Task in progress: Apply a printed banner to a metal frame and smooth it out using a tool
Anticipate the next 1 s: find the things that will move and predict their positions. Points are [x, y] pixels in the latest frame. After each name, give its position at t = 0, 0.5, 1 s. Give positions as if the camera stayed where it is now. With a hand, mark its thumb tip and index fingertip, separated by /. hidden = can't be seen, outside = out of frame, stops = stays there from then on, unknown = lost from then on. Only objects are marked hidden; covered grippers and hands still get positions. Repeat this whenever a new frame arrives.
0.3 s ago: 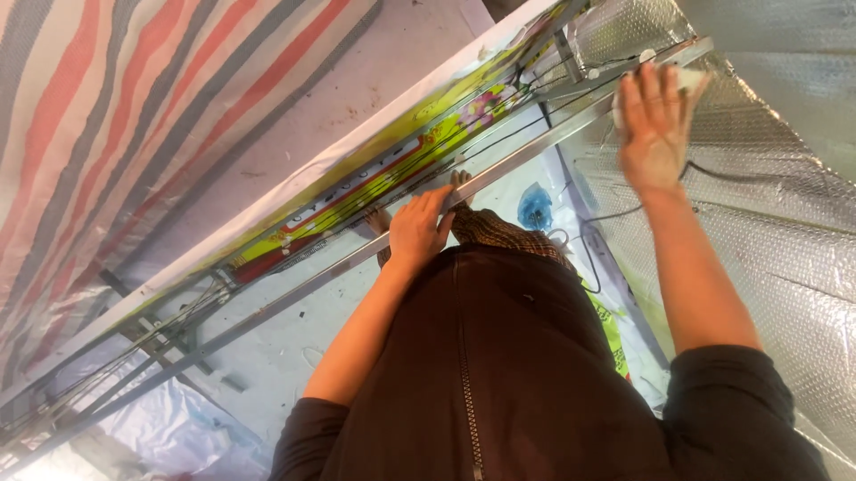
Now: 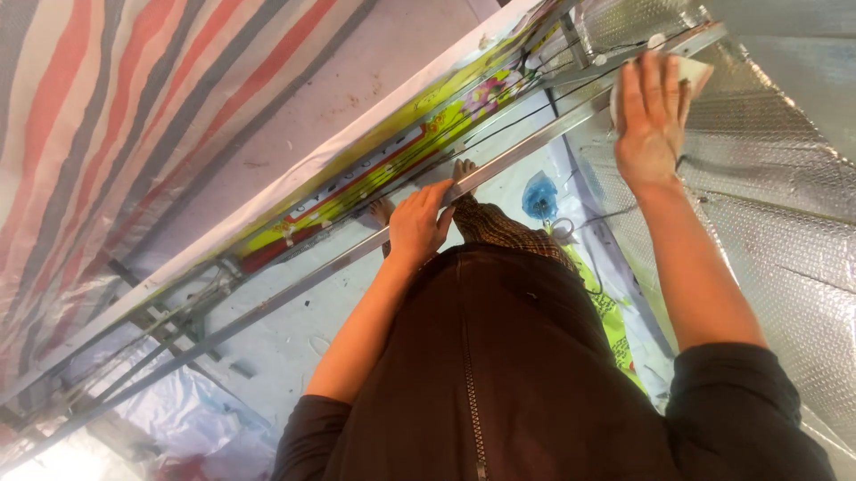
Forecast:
white smoothing scraper: [665, 83] [591, 134] [451, 212]
left hand: [449, 208]/[447, 182] [342, 270]/[336, 250] [235, 336]/[220, 318]
right hand: [664, 112]/[657, 47] [578, 155]/[558, 122] [437, 237]/[408, 201]

